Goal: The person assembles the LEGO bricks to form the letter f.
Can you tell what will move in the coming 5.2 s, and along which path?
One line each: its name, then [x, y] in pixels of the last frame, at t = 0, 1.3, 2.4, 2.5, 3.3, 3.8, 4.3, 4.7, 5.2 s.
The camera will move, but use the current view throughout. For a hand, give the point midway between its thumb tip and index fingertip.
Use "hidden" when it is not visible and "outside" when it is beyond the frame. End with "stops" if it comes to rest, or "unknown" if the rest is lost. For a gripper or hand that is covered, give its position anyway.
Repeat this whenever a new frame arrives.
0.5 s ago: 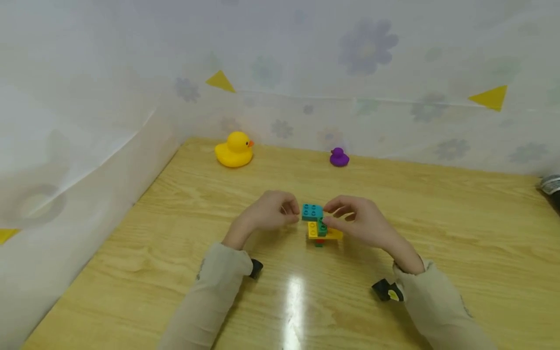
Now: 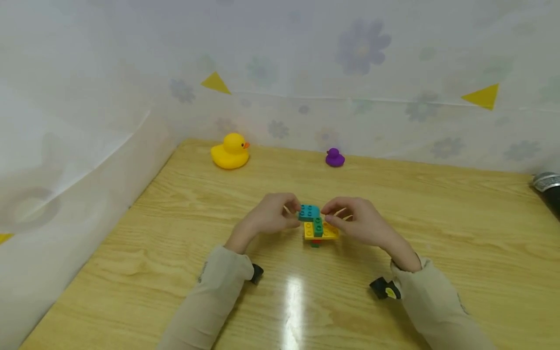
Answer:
teal curved LEGO brick: [309, 213] [306, 208] [317, 215] [317, 215] [318, 220] stops
left hand: [302, 217] [304, 211] [312, 218] [312, 218] [312, 224] stops
right hand: [327, 217] [325, 232] [319, 232] [320, 233] [322, 239] stops

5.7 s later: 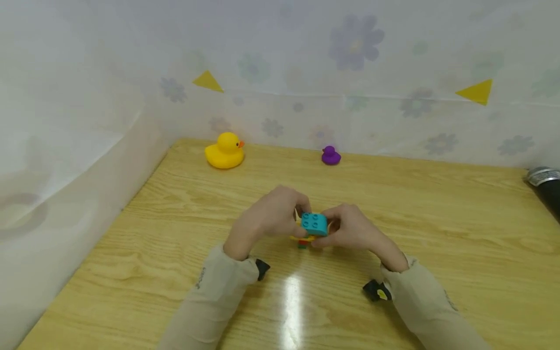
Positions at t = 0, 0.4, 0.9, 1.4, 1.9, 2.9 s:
teal curved LEGO brick: [314, 224] [316, 219] [316, 210] [316, 206] stops
green, red and yellow LEGO stack: [304, 239] [305, 229] [308, 225] stops
left hand: [310, 228] [313, 225] [313, 221] [314, 215] [314, 214] [308, 214]
right hand: [316, 240] [317, 234] [319, 223] [321, 222] [320, 214] [326, 214]

